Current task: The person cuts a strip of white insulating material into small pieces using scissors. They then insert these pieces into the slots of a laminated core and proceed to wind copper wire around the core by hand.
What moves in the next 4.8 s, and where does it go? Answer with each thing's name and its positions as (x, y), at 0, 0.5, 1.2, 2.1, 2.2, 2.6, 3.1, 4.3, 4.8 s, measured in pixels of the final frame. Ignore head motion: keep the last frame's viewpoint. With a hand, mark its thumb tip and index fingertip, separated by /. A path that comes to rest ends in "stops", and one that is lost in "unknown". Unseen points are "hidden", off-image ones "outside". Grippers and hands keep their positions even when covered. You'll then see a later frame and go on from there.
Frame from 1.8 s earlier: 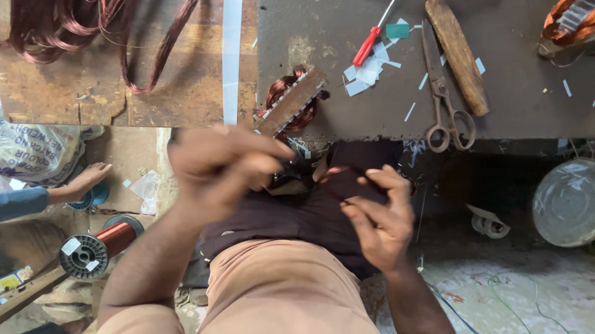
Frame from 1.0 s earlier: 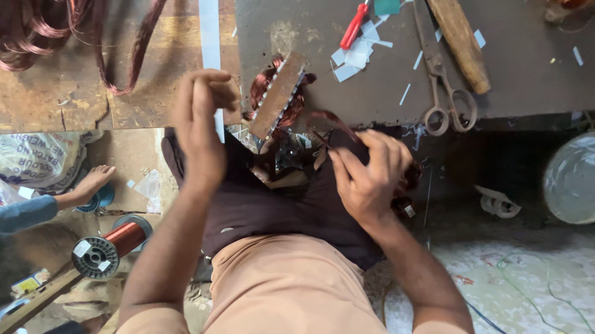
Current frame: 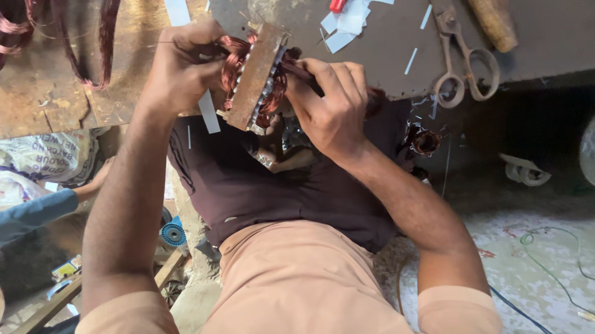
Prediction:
laminated stator core with copper windings: (255, 77) (252, 77) (249, 76) (240, 80) (240, 80) (240, 80) (240, 80) (262, 75) (262, 71)
copper wire coil loop: (311, 79) (311, 79) (316, 90) (303, 99) (303, 99) (303, 99) (303, 99) (335, 77) (347, 81)
small white insulation piece: hidden hidden hidden (375, 129) (340, 157) (324, 176) hidden hidden hidden
left hand: (232, 61)/(232, 57) (240, 64)/(236, 59) (239, 61)/(238, 52) (289, 169)/(287, 146) (323, 172)/(323, 136) (316, 181)/(319, 168) (196, 82)/(193, 69) (246, 59)/(244, 47) (247, 55)/(246, 45)
right hand: (288, 85)/(290, 77) (288, 84)/(292, 81) (347, 87)/(345, 73) (383, 129)/(390, 122) (357, 155)/(362, 145) (326, 177)/(333, 167) (294, 96)/(299, 92) (293, 85)/(296, 77) (307, 102)/(288, 85)

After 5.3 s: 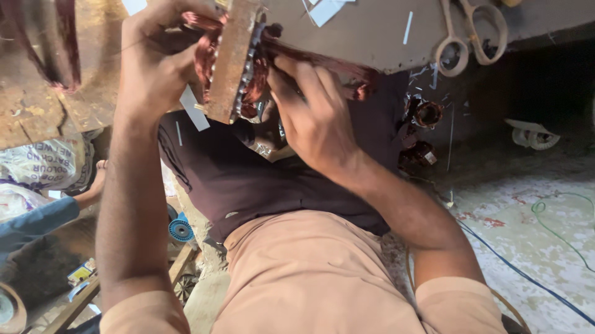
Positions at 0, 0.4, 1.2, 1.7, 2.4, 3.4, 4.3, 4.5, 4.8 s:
laminated stator core with copper windings: (232, 59) (236, 44) (255, 47) (257, 46) (256, 46) (260, 41) (253, 45) stops
copper wire coil loop: (321, 63) (323, 60) (301, 70) (294, 73) (292, 71) (300, 63) (287, 82) stops
left hand: (218, 38)/(208, 10) outside (225, 34)/(231, 18) (217, 34)/(219, 22) (215, 30)/(220, 22) (222, 37)/(224, 31) (221, 60)/(222, 52) (222, 58)/(226, 48) (220, 58)/(229, 43)
right hand: (278, 97)/(271, 76) (233, 113)/(239, 84) (288, 87)/(307, 53) (294, 73)/(302, 56) (289, 65)/(290, 44) (281, 67)/(279, 51) (291, 78)/(293, 73) stops

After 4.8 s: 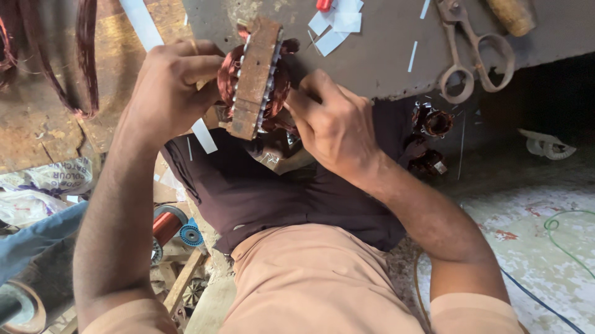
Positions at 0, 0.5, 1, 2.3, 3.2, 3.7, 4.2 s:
copper wire coil loop: (286, 113) (286, 115) (286, 130) (309, 143) (282, 145) stops
small white insulation piece: hidden hidden hidden hidden (313, 159) (302, 180) hidden
left hand: (226, 84)/(234, 72) (229, 82)/(231, 71) (245, 65)/(251, 56) (243, 62)/(245, 59) (275, 175)/(271, 149) (294, 185)/(293, 173) (173, 75)/(172, 76)
right hand: (289, 102)/(292, 101) (287, 100)/(290, 94) (285, 119)/(286, 112) (343, 75)/(337, 53) (317, 163)/(326, 150) (306, 183)/(310, 173) (293, 113)/(298, 109)

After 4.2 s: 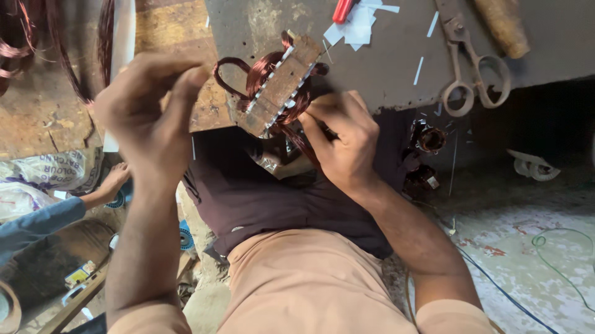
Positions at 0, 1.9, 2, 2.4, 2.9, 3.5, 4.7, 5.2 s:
laminated stator core with copper windings: (282, 85) (298, 94) (293, 91) (269, 76) (260, 73) (259, 95) stops
copper wire coil loop: (302, 144) (316, 144) (317, 141) (324, 131) (318, 142) (347, 120) (415, 159) (373, 134)
left hand: (196, 68)/(195, 68) (317, 35)/(289, 13) unknown
right hand: (306, 114)/(311, 110) (342, 159)/(332, 155) (344, 155)/(337, 156) (378, 156)/(360, 146) (380, 183)/(366, 177) (421, 147)/(429, 136) (430, 145)/(435, 135) (368, 142)/(342, 129)

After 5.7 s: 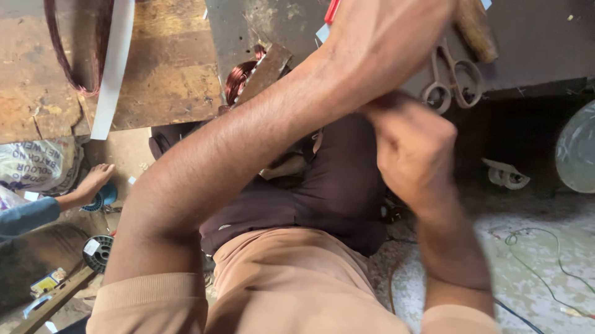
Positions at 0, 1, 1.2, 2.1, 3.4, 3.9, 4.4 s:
laminated stator core with copper windings: (260, 74) (260, 74) (260, 74) (277, 88) (272, 84) (271, 89) (267, 86)
copper wire coil loop: (377, 104) (331, 113) (324, 107) (323, 101) (317, 90) (315, 88) (312, 83)
right hand: (375, 114)/(363, 102) (297, 125)/(296, 123) (300, 118)/(299, 122) (301, 114)/(301, 112) (290, 102)/(296, 91) (291, 106)/(298, 98) (285, 109)/(292, 95)

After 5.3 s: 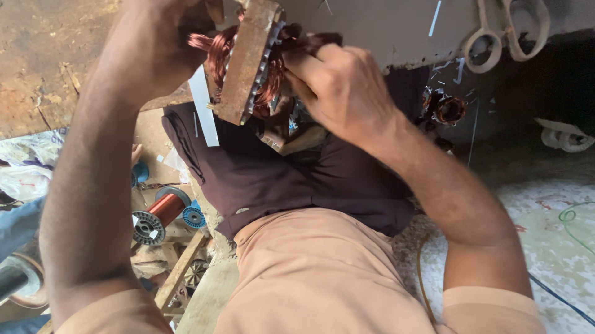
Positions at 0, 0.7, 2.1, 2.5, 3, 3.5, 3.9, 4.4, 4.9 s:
laminated stator core with copper windings: (246, 61) (248, 60) (259, 45) (253, 46) (258, 49) (257, 48) (255, 52) (254, 55) (253, 58)
copper wire coil loop: (310, 44) (313, 49) (298, 58) (300, 69) (300, 96) (289, 101) (306, 93) (294, 110) (291, 111)
left hand: (215, 47)/(228, 20) (228, 56)/(236, 28) (223, 46)/outside (214, 42)/outside (216, 57)/(242, 39) (227, 53)/(250, 30) (221, 59)/(233, 51) (223, 63)/(237, 49) (240, 56)/(250, 41)
right hand: (292, 71)/(292, 61) (295, 78)/(296, 67) (302, 75)/(294, 66) (306, 58)/(321, 46) (297, 63)/(298, 42) (294, 66)/(289, 50) (326, 85)/(326, 69) (291, 79)/(291, 68) (289, 80)/(292, 74)

